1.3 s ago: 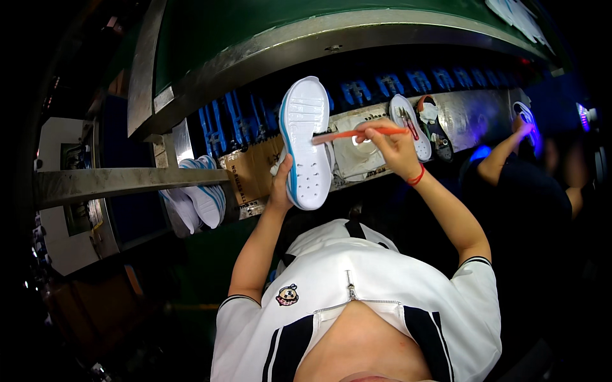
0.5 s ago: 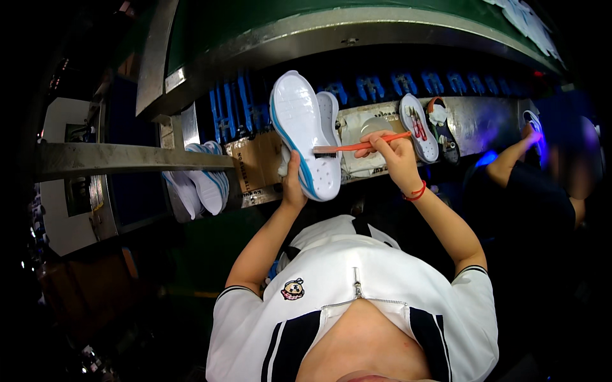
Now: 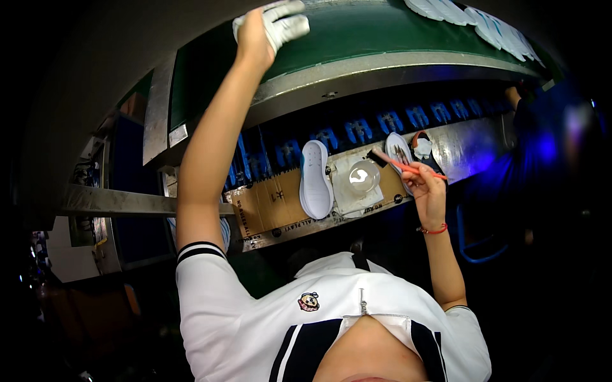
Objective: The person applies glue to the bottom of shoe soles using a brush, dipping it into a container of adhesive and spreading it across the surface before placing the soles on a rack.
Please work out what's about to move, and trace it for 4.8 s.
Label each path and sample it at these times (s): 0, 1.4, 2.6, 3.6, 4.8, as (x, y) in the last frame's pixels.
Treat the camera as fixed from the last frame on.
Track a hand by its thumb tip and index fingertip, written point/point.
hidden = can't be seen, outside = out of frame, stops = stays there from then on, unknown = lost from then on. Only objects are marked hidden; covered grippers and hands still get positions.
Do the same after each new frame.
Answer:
orange-handled glue brush: (407, 167) (384, 176) (368, 161) (349, 170) (316, 180)
white sole with blue trim: (316, 179) (304, 187) (326, 178) (335, 211) (342, 202)
left hand: (271, 6)/(294, 7) (289, 200)/(307, 193) (323, 192)/(332, 187) (322, 196)/(346, 214) (333, 183)/(359, 203)
right hand: (426, 166)/(412, 163) (385, 171)/(384, 174) (371, 155)/(369, 158) (346, 167)/(347, 170) (311, 181)/(315, 181)

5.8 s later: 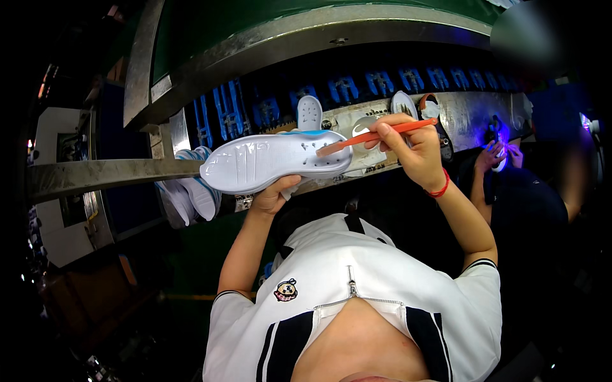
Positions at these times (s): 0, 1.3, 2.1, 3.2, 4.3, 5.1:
orange-handled glue brush: (377, 135) (412, 154) (380, 130) (377, 124) (329, 138) (390, 90)
white sole with blue trim: (310, 124) (310, 140) (274, 129) (331, 132) (340, 160) (343, 159)
left hand: (297, 181)/(290, 149) (318, 119)/(331, 110) (256, 148)/(262, 118) (330, 150)/(331, 134) (330, 140)/(359, 160) (322, 147)/(358, 162)
right hand: (381, 130)/(373, 130) (427, 152)/(416, 149) (378, 127)/(379, 132) (382, 116)/(378, 115) (329, 138)/(329, 139) (394, 87)/(389, 91)

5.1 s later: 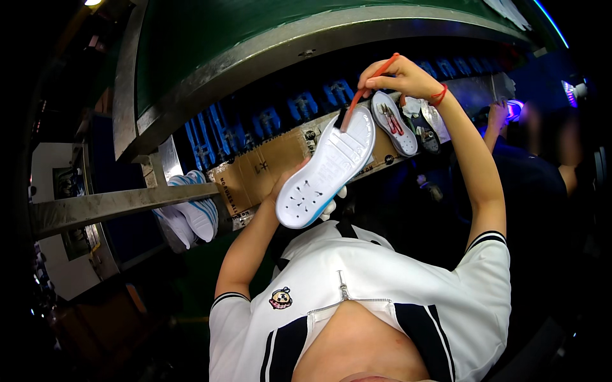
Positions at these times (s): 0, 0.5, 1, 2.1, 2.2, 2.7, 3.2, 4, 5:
orange-handled glue brush: (366, 90) (383, 102) (341, 134) (353, 129) (354, 135) (394, 140) (347, 152) (332, 168) (325, 128)
white sole with blue trim: (327, 167) (296, 151) (289, 158) (279, 155) (285, 148) hidden hidden hidden hidden
stack of blue-striped soles: (196, 205) (196, 205) (196, 205) (196, 205) (196, 205) (196, 205) (200, 207) (243, 223) (291, 149)
left hand: (305, 157)/(343, 167) (294, 170)/(304, 149) (313, 173)/(300, 140) (315, 154)/(284, 119) (320, 141)/(290, 105) (307, 57)/(264, 22) (205, 231)/(211, 233) (256, 252)/(251, 243) (188, 242)/(198, 231)
right hand: (369, 87)/(366, 91) (393, 97)/(382, 98) (352, 131)/(343, 129) (367, 122)/(356, 124) (375, 127)/(364, 125) (415, 135)/(402, 132) (360, 144)/(351, 146) (345, 159)/(334, 158) (310, 138)/(314, 126)

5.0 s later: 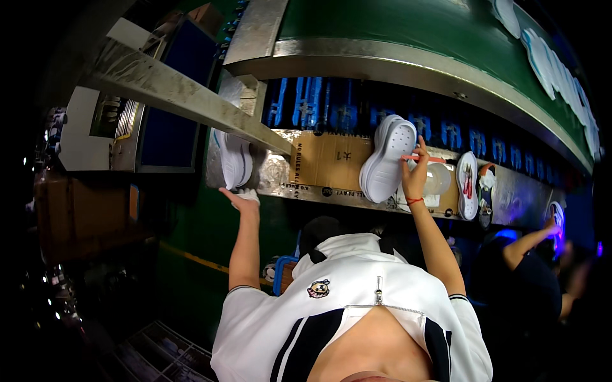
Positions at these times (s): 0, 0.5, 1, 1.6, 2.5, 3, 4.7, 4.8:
orange-handled glue brush: (421, 159) (426, 162) (441, 178) (532, 227) (540, 242) (453, 180) stops
stack of blue-striped soles: (387, 159) (384, 160) (431, 161) stops
stack of white soles: (234, 158) (238, 162) (300, 184) (311, 162) (346, 157) stops
white sole with blue trim: hidden hidden hidden hidden hidden (358, 170) (405, 169) (405, 169)
left hand: (225, 185)/(238, 179) (240, 178)/(243, 175) (291, 213)/(291, 206) (289, 184)/(285, 190) (299, 158)/(309, 152) (330, 190)/(344, 168) (399, 186)/(401, 176) (399, 187)/(402, 176)
right hand: (402, 159)/(413, 152) (405, 164)/(414, 156) (416, 177)/(427, 176) (551, 297)/(521, 261) (564, 274)/(507, 255) (465, 172)/(450, 176) (456, 176)/(451, 172) (454, 175)/(448, 173)

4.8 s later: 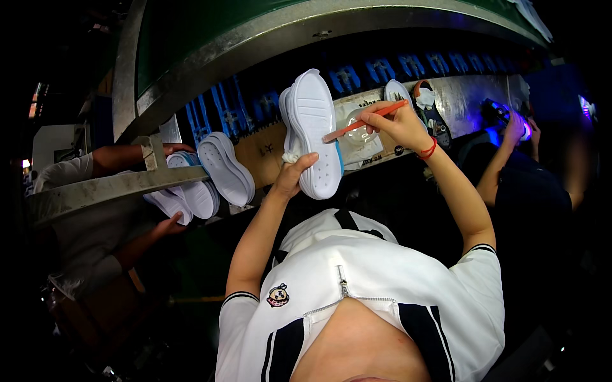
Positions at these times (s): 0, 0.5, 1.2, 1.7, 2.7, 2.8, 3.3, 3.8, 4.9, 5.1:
orange-handled glue brush: (364, 121) (370, 75) (307, 119) (313, 111) (353, 125) (345, 133) (410, 120) (395, 156) (373, 121) (367, 117)
white sole with blue trim: (316, 135) (325, 160) (330, 159) (305, 135) (267, 159) (271, 157) hidden hidden hidden hidden
white sole with blue trim: (223, 172) (223, 172) (223, 172) (223, 172) (223, 172) (223, 172) (223, 172) (222, 172) (244, 148) (256, 142)
left hand: (314, 157)/(319, 142) (305, 156)/(331, 159) (313, 143)/(344, 157) (284, 137)/(310, 128) (303, 158)/(277, 125) (304, 157)/(276, 123) outside (234, 171)/(236, 166) (221, 151)/(226, 138) (245, 159)/(247, 135)
right hand: (365, 117)/(361, 118) (367, 72)/(364, 73) (298, 125)/(308, 129) (302, 114)/(305, 122) (355, 123)/(349, 123) (347, 131)/(340, 130) (424, 119)/(408, 113) (402, 152)/(392, 150) (369, 119)/(370, 120) (365, 116)/(367, 119)

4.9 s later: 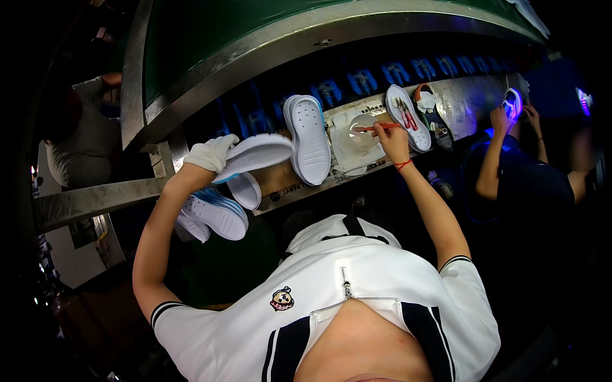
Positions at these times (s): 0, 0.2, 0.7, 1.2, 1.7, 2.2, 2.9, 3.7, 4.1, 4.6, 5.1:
orange-handled glue brush: (379, 127) (373, 124) (386, 128) (371, 124) (379, 98) (360, 95) (319, 130) (353, 132) (362, 119) (349, 140) (390, 145)
white sole with blue trim: (252, 156) (264, 150) (303, 141) (324, 140) (330, 147) (330, 167) (325, 171) (274, 164) (270, 163) (271, 138) hidden
left hand: (230, 160)/(234, 146) (253, 167)/(255, 144) (289, 152)/(305, 145) (318, 151)/(326, 144) (320, 158)/(333, 154) (306, 152)/(342, 169) (308, 146)/(341, 163) (297, 176)/(286, 142) (299, 168)/(276, 138) (309, 132)/(276, 97) (287, 79)/(285, 64)
right hand: (375, 125)/(376, 126) (371, 123)/(373, 125) (388, 121)/(383, 123) (370, 122)/(366, 122) (381, 93)/(375, 95) (355, 95)/(352, 98) (310, 133)/(315, 135) (352, 128)/(344, 128) (364, 117)/(357, 113) (365, 131)/(351, 129) (401, 140)/(389, 138)

